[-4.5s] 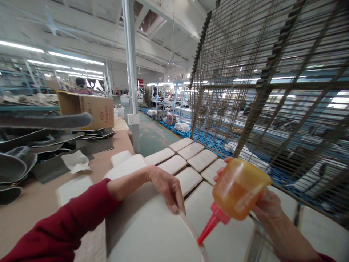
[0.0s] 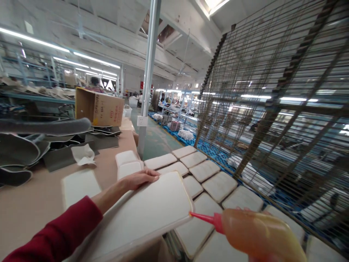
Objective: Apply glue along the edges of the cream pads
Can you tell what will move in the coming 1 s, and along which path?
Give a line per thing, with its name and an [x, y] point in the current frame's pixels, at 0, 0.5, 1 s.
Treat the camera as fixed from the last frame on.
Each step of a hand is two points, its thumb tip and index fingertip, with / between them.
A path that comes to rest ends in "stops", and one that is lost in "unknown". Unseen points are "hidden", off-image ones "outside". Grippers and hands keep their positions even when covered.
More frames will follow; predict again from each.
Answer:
cream rounded rectangular pad: [139, 217] [148, 214] [149, 212]

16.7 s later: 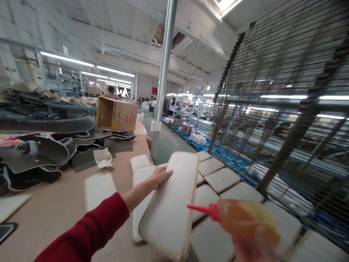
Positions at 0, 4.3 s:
cream rounded rectangular pad: [172, 204] outside
left hand: [175, 172]/[174, 170] outside

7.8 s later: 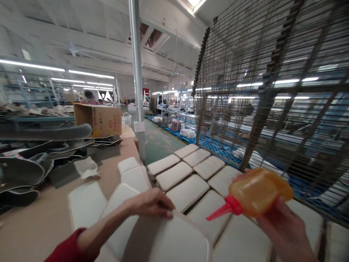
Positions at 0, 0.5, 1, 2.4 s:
amber glue bottle with red nozzle: [257, 193] [234, 198] [232, 201] hidden
cream rounded rectangular pad: [161, 242] [142, 255] [135, 260] [126, 254]
left hand: [177, 225]/[165, 228] [169, 232]/[176, 228] [162, 232]/[171, 228] [149, 212]/[146, 218]
right hand: [276, 190]/[256, 177] [254, 196]/[225, 167] [252, 199]/[220, 168] unknown

